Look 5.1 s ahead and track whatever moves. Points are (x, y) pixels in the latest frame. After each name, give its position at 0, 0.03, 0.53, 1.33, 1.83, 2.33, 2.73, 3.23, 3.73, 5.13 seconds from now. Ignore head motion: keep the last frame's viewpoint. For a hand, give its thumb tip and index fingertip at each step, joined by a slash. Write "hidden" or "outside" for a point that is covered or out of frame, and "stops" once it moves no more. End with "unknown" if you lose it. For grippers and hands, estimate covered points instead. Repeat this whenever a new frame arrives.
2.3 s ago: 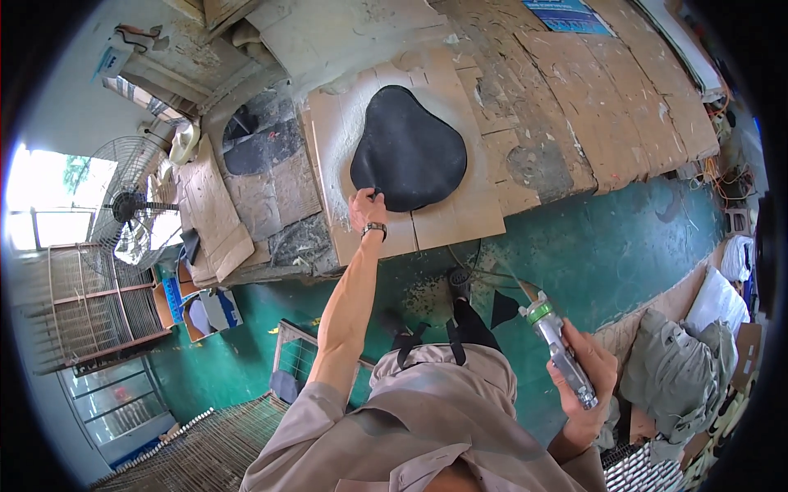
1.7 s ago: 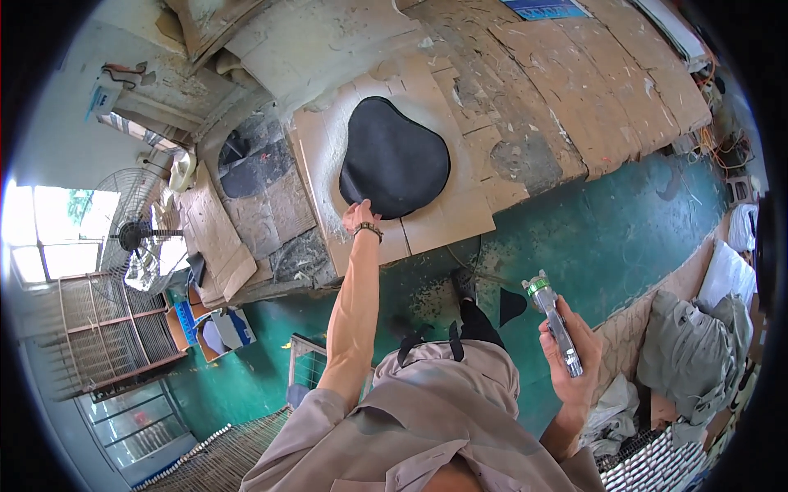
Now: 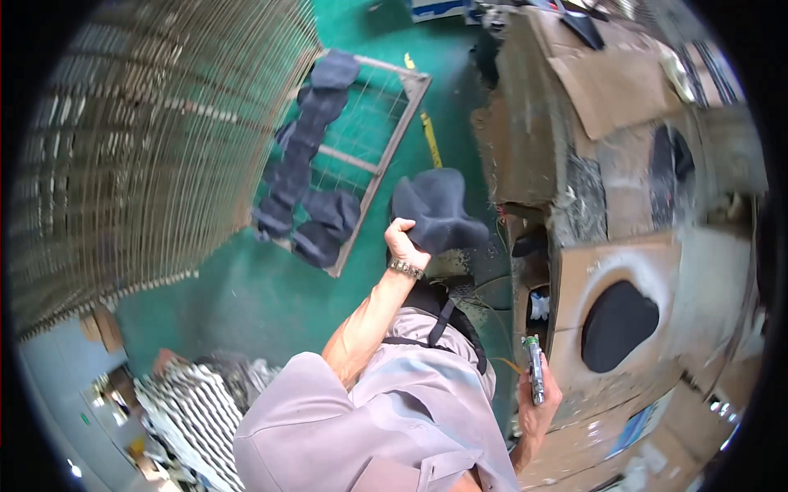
silver spray gun with green collar: (536, 368) (531, 359) (447, 256) (426, 226) (481, 309) (540, 439) (549, 481) (559, 480) (543, 484) (559, 477)
black saddle cover: (436, 213) (427, 210) (332, 167) (352, 164) stops
left hand: (414, 219)/(424, 211) (401, 217)/(409, 208) (320, 176)/(322, 172) (378, 191)/(378, 196) (394, 213)/(393, 210) (413, 246)/(410, 246) (452, 228)/(453, 223) (464, 235)/(463, 230) (456, 230)/(454, 225) (478, 233)/(477, 229)
right hand: (528, 376)/(545, 356) (523, 368)/(538, 347) (444, 264)/(453, 244) (419, 231)/(432, 220) (472, 317)/(487, 301) (533, 445)/(554, 438) (540, 480)/(561, 481) (550, 479)/(570, 481) (534, 484)/(555, 483) (550, 475)/(569, 473)

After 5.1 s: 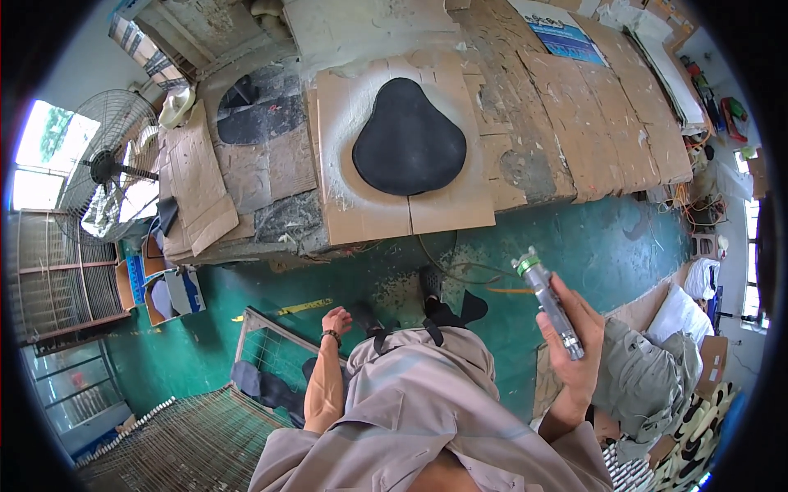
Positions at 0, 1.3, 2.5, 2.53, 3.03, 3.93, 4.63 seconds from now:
silver spray gun with green collar: (549, 303) (581, 289) (519, 277) (514, 275) (419, 285) (299, 310) (275, 324)
black saddle cover: (409, 141) (409, 140) (344, 50) (329, 63) (251, 305) (259, 378) (290, 360)
left hand: (344, 309)/(344, 306) (374, 178)/(366, 171) (278, 75)/(281, 52) (266, 91)/(268, 67) (237, 334)/(231, 327) (269, 385)/(269, 383) (308, 339)/(313, 338)
right hand: (539, 320)/(549, 281) (581, 294)/(591, 262) (517, 289)/(519, 258) (513, 288)/(514, 257) (426, 298)/(402, 272) (300, 319)/(301, 305) (279, 329)/(271, 315)

